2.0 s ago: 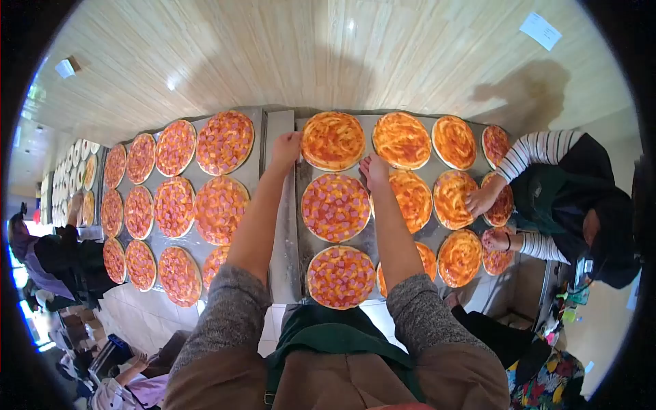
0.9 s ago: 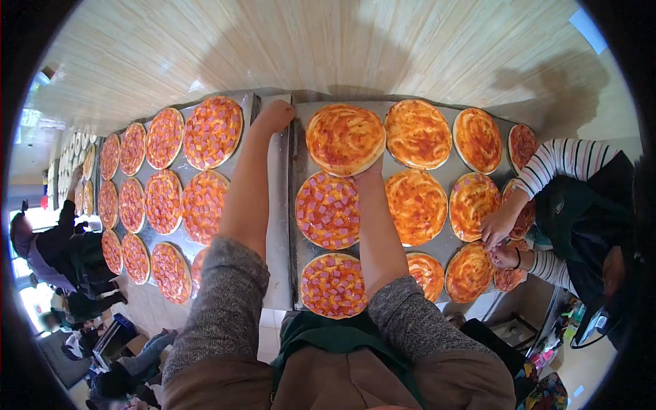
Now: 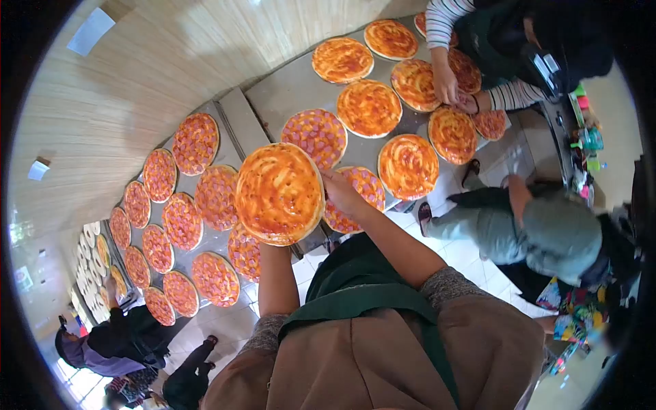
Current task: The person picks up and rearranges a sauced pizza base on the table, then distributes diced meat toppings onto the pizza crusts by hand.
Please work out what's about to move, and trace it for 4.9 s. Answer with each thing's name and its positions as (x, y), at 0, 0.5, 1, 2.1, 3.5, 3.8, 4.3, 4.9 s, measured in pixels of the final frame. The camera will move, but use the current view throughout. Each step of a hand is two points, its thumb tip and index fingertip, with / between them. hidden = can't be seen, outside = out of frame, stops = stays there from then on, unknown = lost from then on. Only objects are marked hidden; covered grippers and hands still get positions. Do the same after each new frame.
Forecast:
sauced pizza base: (280, 194) hidden hidden hidden (348, 198) stops
pizza topped with diced meat: (355, 200) (355, 200) (352, 201) (298, 87) (281, 89) stops
right hand: (312, 172)/(299, 173) (389, 216)/(379, 217) (376, 206)/(360, 197) (315, 63)/(297, 72) (396, 186)/(375, 192) (383, 188)/(372, 184) (358, 218)/(360, 202) (332, 217)/(328, 215)

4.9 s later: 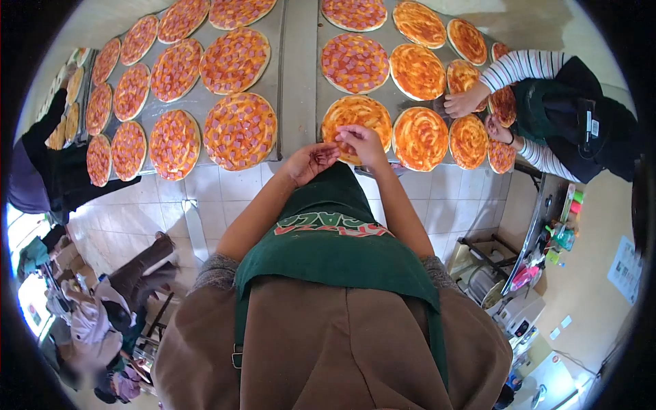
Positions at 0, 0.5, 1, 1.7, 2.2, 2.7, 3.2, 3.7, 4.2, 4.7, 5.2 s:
handful of diced meat: (319, 158) (295, 162) (294, 167) (290, 169) (288, 170) (286, 173) (289, 174) (290, 176) (292, 177) (264, 153) (304, 164)
left hand: (322, 144)/(336, 146) (295, 148)/(308, 147) (292, 154)/(306, 153) (288, 156)/(301, 155) (285, 157)/(299, 155) (285, 159)/(298, 157) (288, 160)/(302, 159) (290, 163)/(304, 161) (291, 163)/(305, 162) (261, 138)/(275, 133) (305, 146)/(321, 143)
right hand: (343, 132)/(339, 129) (329, 120)/(328, 123) (327, 120)/(329, 120) (328, 119)/(327, 119) (330, 130)/(329, 128) (330, 128)/(332, 127) (333, 143)/(338, 139) (333, 138)/(332, 136) (345, 147)/(345, 144) (344, 154)/(347, 153) (315, 163)/(316, 148)

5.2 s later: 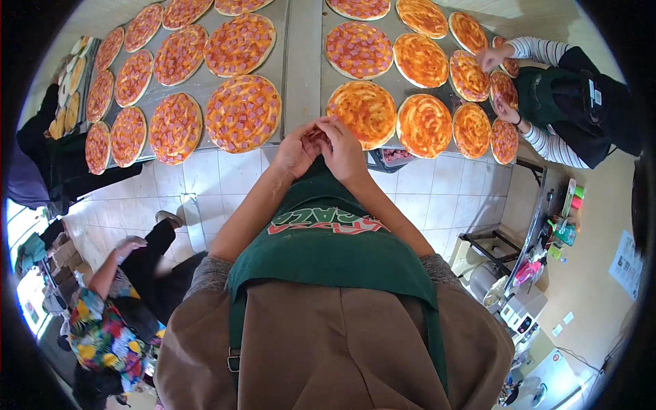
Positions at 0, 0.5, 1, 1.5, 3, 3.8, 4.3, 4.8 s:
handful of diced meat: (310, 142) (321, 147) (307, 146) (307, 144) (311, 141) (312, 142) (333, 148) (344, 150)
left hand: (310, 125)/(327, 122) (322, 128)/(338, 127) (310, 129)/(323, 127) (310, 126)/(323, 125) (313, 126)/(326, 124) (313, 125)/(327, 125) (335, 130)/(349, 132) (352, 132)/(362, 134)
right hand: (321, 140)/(322, 124) (354, 135)/(348, 128) (356, 141)/(361, 142) (367, 145)/(370, 144) (381, 143)/(381, 147) (388, 139)/(389, 136) (349, 141)/(349, 131) (363, 136)/(363, 132)

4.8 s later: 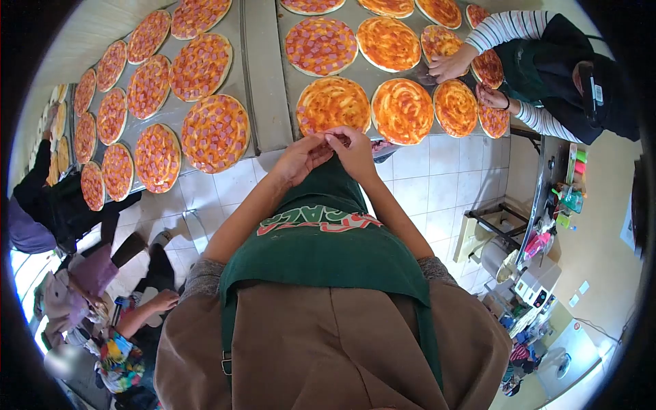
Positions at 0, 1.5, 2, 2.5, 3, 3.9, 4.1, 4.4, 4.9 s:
handful of diced meat: (314, 155) (189, 121) (223, 132) (232, 129) (270, 135) (295, 140) (294, 141) (287, 141) (285, 138)
left hand: (319, 135)/(330, 136) (181, 105)/(186, 100) (220, 116)/(227, 110) (227, 113)/(236, 107) (268, 116)/(283, 113) (297, 119)/(313, 119) (296, 121)/(311, 119) (288, 121)/(303, 118) (284, 117)/(300, 115)
right hand: (329, 138)/(329, 133) (369, 109)/(370, 108) (368, 121)/(375, 120) (373, 100)/(374, 95) (363, 95)/(365, 93) (363, 86)/(363, 90) (355, 84)/(360, 88) (361, 83)/(364, 84) (349, 81)/(349, 81)

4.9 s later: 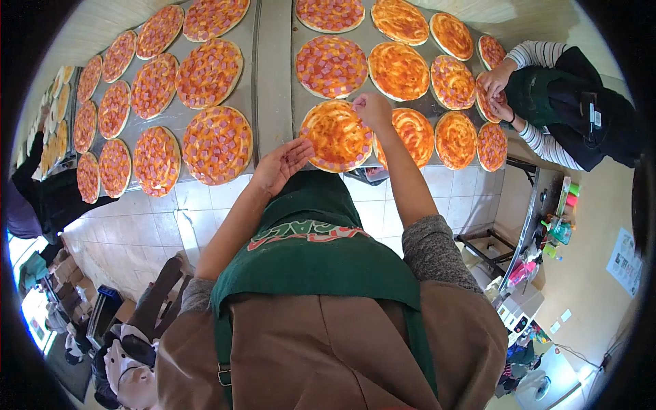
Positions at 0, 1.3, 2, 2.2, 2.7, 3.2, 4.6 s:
right hand: (356, 107)/(356, 108) (369, 130)/(374, 128) (365, 117)/(373, 116) (358, 112)/(367, 112) (298, 160)/(297, 147) (309, 157)/(305, 145) (311, 120)/(311, 118)

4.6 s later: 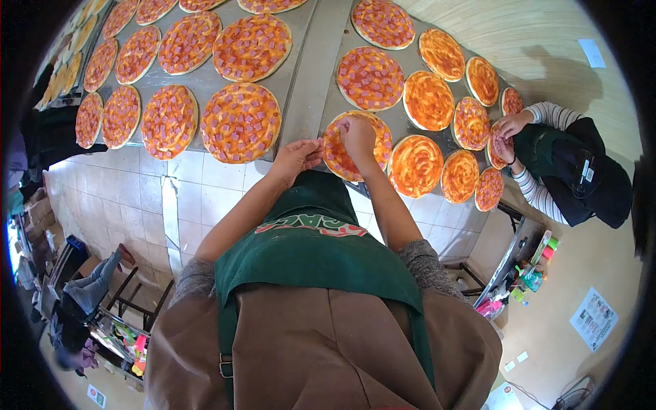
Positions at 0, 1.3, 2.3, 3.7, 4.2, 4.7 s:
handful of diced meat: (308, 157) (308, 153) (307, 158) (319, 160) (319, 164) (315, 161)
left hand: (314, 141)/(322, 144) (310, 136)/(321, 139) (309, 141)/(319, 143) (321, 143)/(335, 147) (326, 146)/(335, 149) (320, 143)/(331, 145)
right hand: (342, 126)/(343, 124) (358, 112)/(360, 110) (363, 115)/(365, 112) (330, 150)/(333, 144) (391, 134)/(387, 128) (393, 134)/(384, 128)

